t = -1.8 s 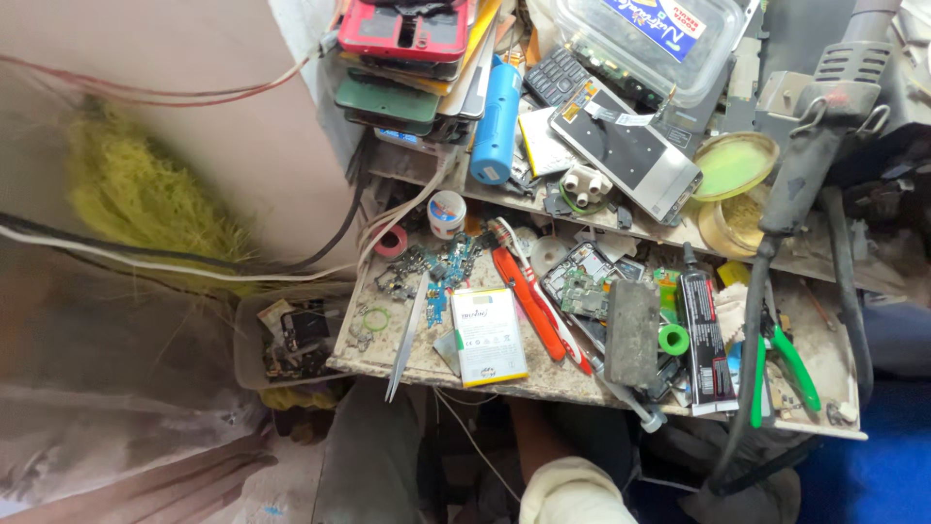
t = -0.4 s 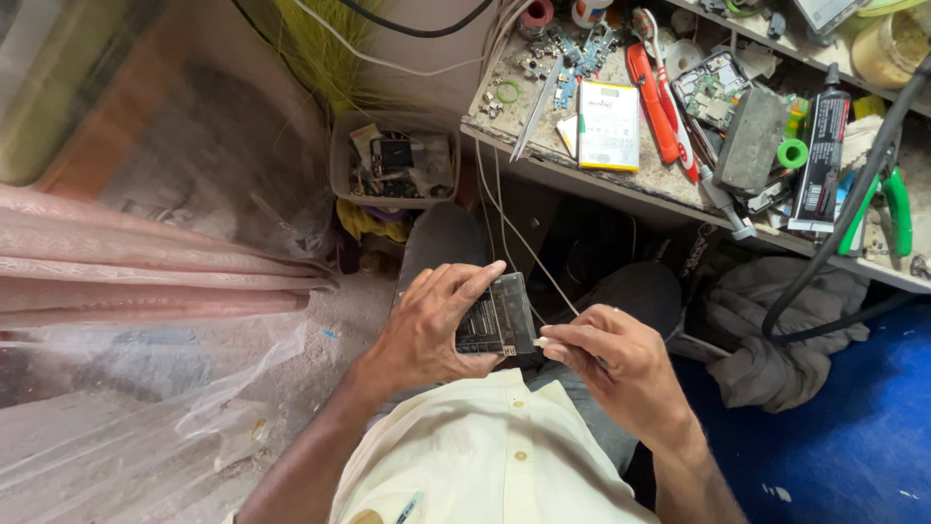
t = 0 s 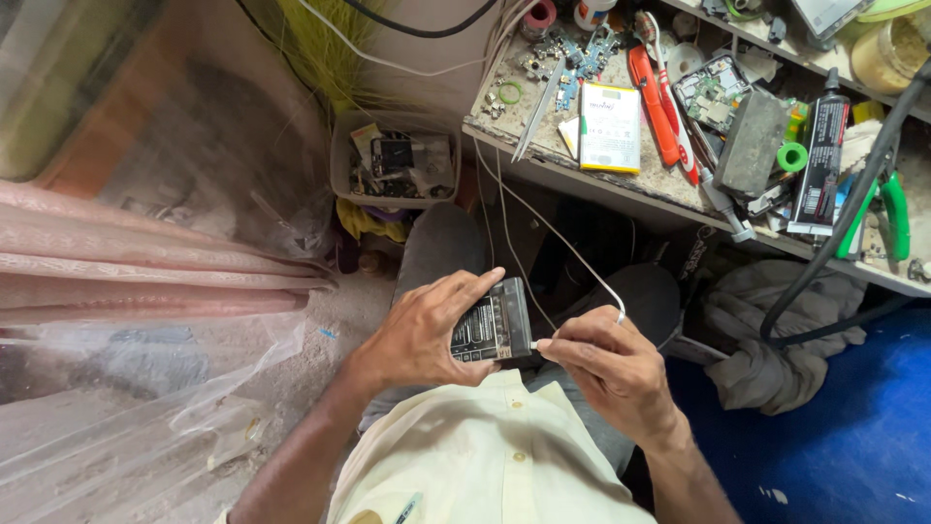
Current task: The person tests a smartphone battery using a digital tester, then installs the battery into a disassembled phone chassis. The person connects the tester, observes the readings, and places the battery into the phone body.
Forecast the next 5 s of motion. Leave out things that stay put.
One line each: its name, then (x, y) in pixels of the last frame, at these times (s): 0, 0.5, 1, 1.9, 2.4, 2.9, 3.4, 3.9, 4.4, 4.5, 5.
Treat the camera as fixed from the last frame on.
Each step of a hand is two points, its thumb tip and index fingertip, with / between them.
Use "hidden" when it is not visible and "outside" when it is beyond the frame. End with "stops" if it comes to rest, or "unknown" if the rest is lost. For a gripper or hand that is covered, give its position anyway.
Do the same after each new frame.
black digital battery tester board: (487, 323) (488, 331) (493, 336) (494, 326) (489, 349) (474, 339) (485, 341) (488, 344) (495, 344) (493, 343) (477, 338)
white USB charging cable: (582, 262) (576, 274) (577, 273) (602, 253) (569, 214) (569, 214) (583, 205) (584, 208) (567, 175) stops
left hand: (485, 367)/(498, 267) (486, 376)/(506, 279) (490, 382)/(508, 285) (500, 381)/(490, 278) (486, 342)/(493, 303) (469, 330)/(479, 294) (481, 332)/(491, 292) (484, 332)/(491, 293) (487, 334)/(492, 294) (487, 334)/(493, 294) (469, 332)/(481, 289)
right hand: (552, 355)/(542, 341) (549, 365)/(537, 352) (553, 370)/(542, 361) (594, 288)/(612, 251) (558, 176)/(614, 137) (564, 165)/(610, 143) (553, 289)/(544, 296) (554, 292)/(546, 298) (585, 260)/(580, 260) (614, 218)/(623, 216) (599, 153)/(639, 127)

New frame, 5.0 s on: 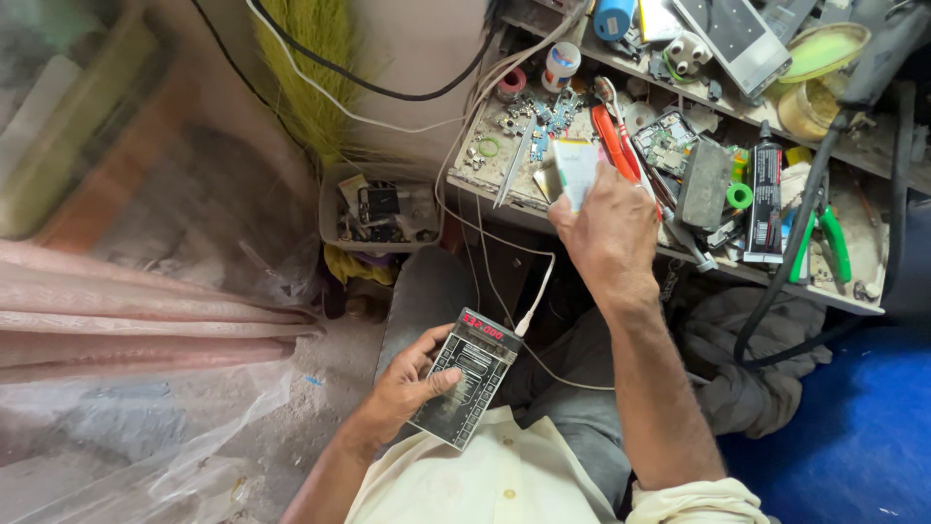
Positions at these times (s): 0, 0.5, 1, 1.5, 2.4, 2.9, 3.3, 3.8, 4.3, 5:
black digital battery tester board: (467, 378) (490, 357) (509, 309) (504, 368) (507, 363) (508, 383) (508, 386) (507, 385) (507, 405) (504, 407)
white phone battery with yellow edges: (579, 172) (619, 280) (526, 337) (541, 364) (584, 369) (550, 370) (565, 363) (579, 345) (551, 367) (549, 369)
left hand: (460, 373)/(469, 330) (481, 353)/(472, 302) (498, 343)/(520, 330) (495, 341)/(522, 338) (498, 343)/(522, 358) (519, 369)/(526, 376) (524, 391)/(527, 375) (509, 383)/(493, 335) (499, 390)/(507, 351) (489, 391)/(501, 356)
right hand: (570, 199)/(604, 175) (650, 293)/(641, 279) (531, 375)/(536, 368) (543, 376)/(547, 357) (583, 380)/(580, 358) (552, 407)/(577, 349) (584, 382)/(577, 358) (595, 367)/(587, 346) (565, 384)/(565, 369) (564, 392)/(565, 372)

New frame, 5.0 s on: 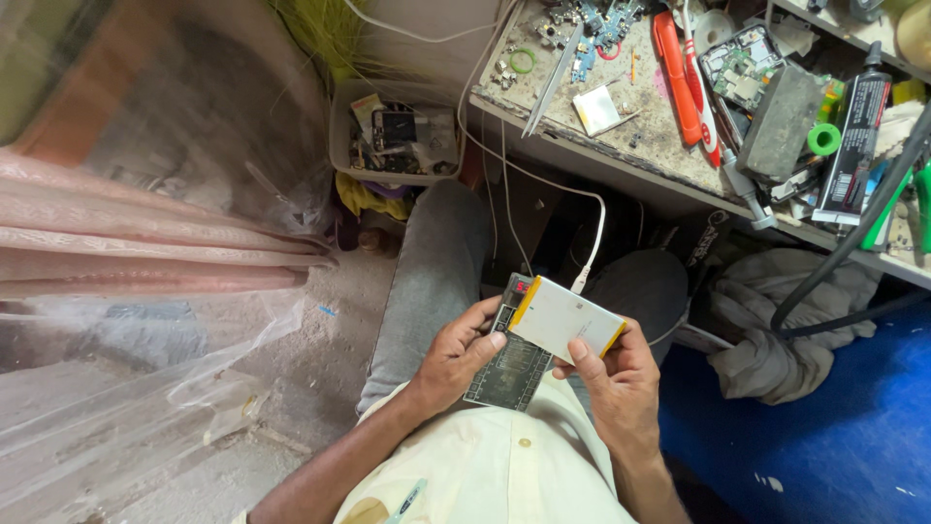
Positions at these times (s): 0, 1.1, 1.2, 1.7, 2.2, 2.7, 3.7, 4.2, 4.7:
white phone battery with yellow edges: (566, 322) (545, 360) (547, 358) (555, 349) (556, 350) (558, 346) (544, 363) stops
left hand: (500, 338)/(515, 303) (486, 339)/(503, 310) (486, 338)/(502, 310) (482, 350)/(508, 315) (487, 346)/(509, 316) (490, 345)/(509, 315) (483, 345)/(502, 320) stops
right hand: (578, 346)/(582, 325) (550, 373)/(573, 363) (550, 373)/(574, 361) (558, 373)/(579, 350) (559, 375)/(576, 352) (562, 371)/(578, 350) (546, 379)/(572, 362) stops

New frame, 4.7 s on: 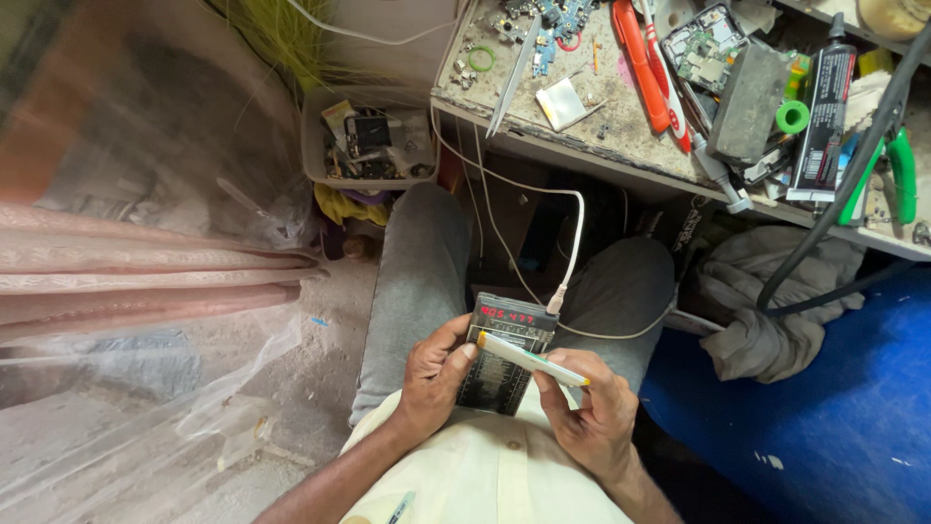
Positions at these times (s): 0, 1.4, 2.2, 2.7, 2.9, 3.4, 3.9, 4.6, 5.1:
white phone battery with yellow edges: (532, 361) (531, 357) (533, 363) (538, 355) (539, 353) (540, 340) stops
right hand: (536, 378)/(557, 357) (536, 371)/(556, 354) (539, 379)/(562, 350) (542, 371)/(565, 344) (543, 370)/(564, 341) (547, 357)/(572, 317) (569, 312)/(570, 282) (559, 297)/(551, 295) (569, 313)/(561, 300)

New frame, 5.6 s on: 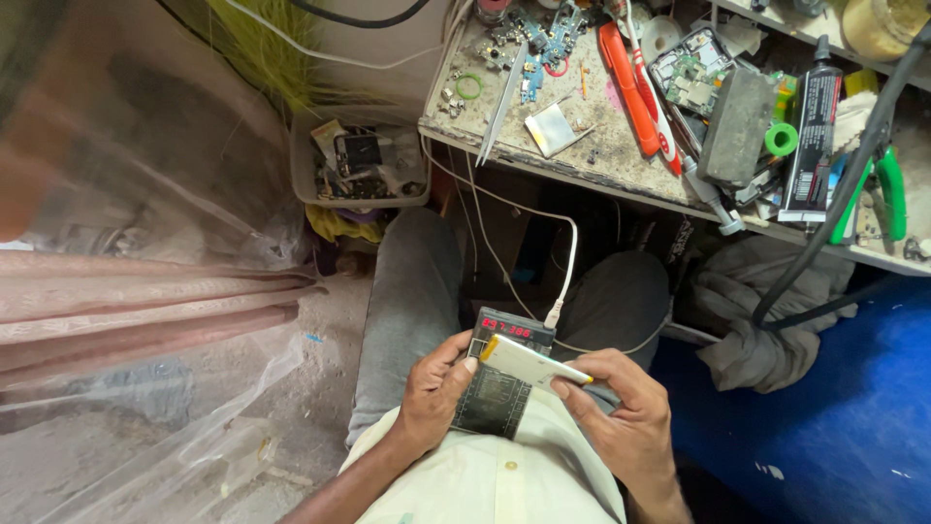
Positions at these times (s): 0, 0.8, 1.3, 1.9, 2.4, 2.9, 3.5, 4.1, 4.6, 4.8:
black digital battery tester board: (500, 378) (508, 356) (505, 363) (503, 377) stops
white phone battery with yellow edges: (534, 362) (535, 340) (539, 347) (536, 363) stops
left hand: (473, 362)/(490, 335) (474, 341)/(493, 314) (478, 348)/(491, 321) (474, 360)/(490, 331) stops
right hand: (558, 388)/(564, 374) (560, 344)/(563, 336) (571, 365)/(571, 351) (562, 382)/(564, 365) stops

